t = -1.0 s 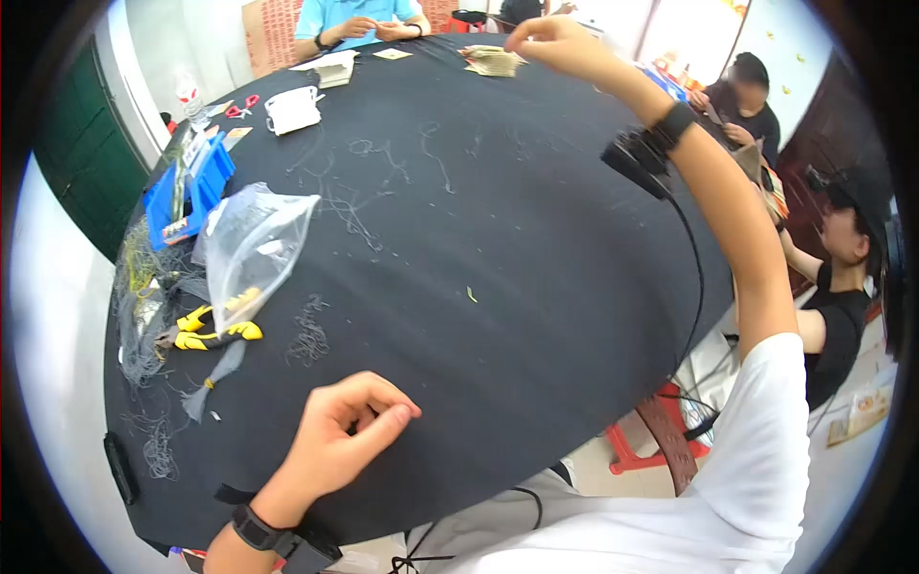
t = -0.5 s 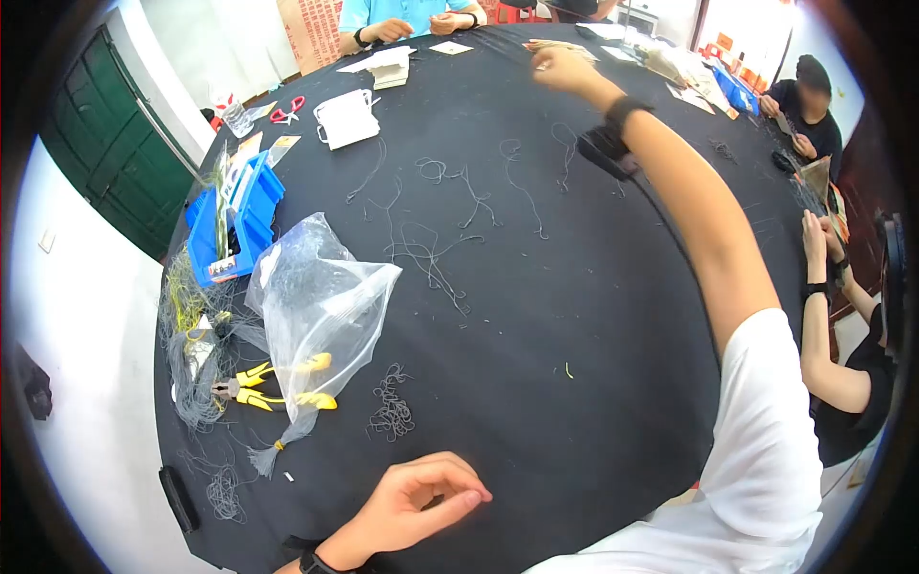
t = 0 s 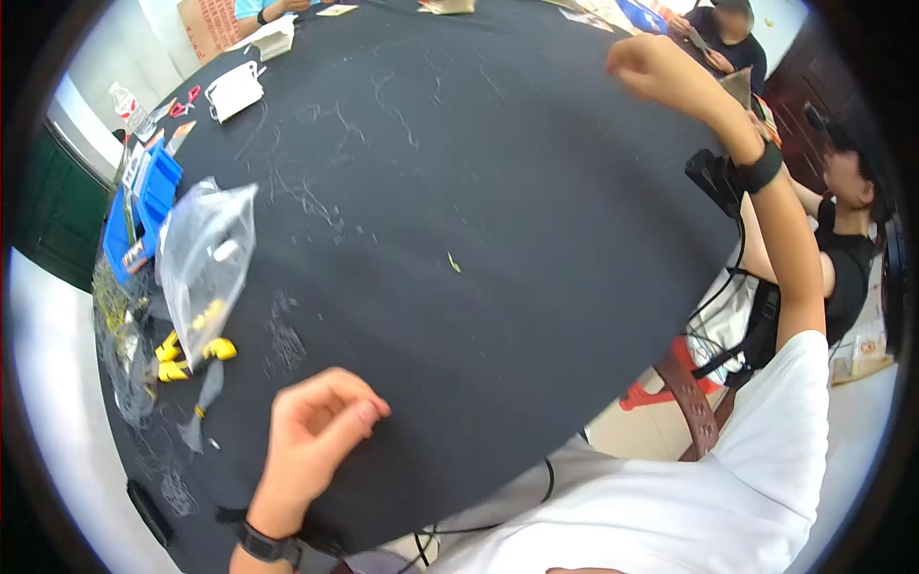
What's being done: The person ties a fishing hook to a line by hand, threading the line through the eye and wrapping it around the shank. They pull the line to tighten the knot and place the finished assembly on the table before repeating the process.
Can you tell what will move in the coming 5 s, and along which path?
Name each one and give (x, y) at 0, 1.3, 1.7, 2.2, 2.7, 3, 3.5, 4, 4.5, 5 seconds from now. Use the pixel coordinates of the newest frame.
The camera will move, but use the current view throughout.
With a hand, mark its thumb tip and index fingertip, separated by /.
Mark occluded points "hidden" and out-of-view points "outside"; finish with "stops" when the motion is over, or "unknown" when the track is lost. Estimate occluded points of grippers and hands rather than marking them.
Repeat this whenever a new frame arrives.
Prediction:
thin gray fishing line: hidden (483, 428) (374, 454) (368, 437) (363, 434) (359, 439) (359, 440) (275, 402) (283, 429) (282, 463)
left hand: (372, 409)/(378, 410) (239, 403)/(298, 374) (309, 400)/(346, 392) (341, 397)/(360, 392) (337, 389)/(350, 387) (336, 394)/(351, 391) (337, 395)/(352, 392) (250, 355)/(242, 353) (267, 378)/(261, 371) (266, 367)/(260, 352)
right hand: (623, 73)/(612, 65) (383, 516)/(380, 516) (355, 394)/(357, 381) (373, 380)/(364, 373) (381, 403)/(360, 385) (375, 402)/(364, 387) (374, 379)/(359, 371) (369, 379)/(361, 368) (369, 375)/(363, 366) (370, 372)/(363, 364)

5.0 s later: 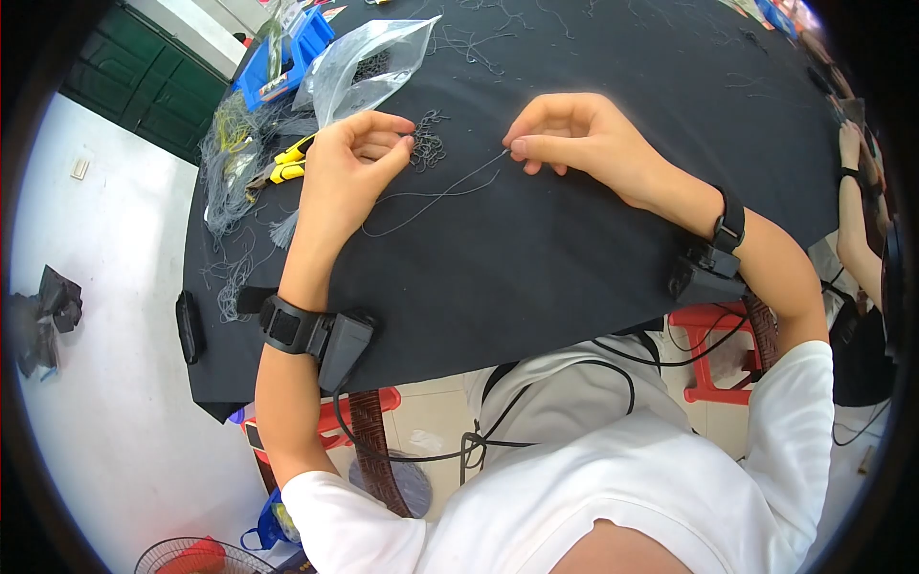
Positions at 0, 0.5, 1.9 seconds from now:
thin gray fishing line: (388, 231) hidden (498, 157)
small dark fishing hook: hidden (417, 157) (498, 168)
left hand: (409, 145)/(406, 135) (409, 161)/(405, 153) (495, 170)/(496, 148)

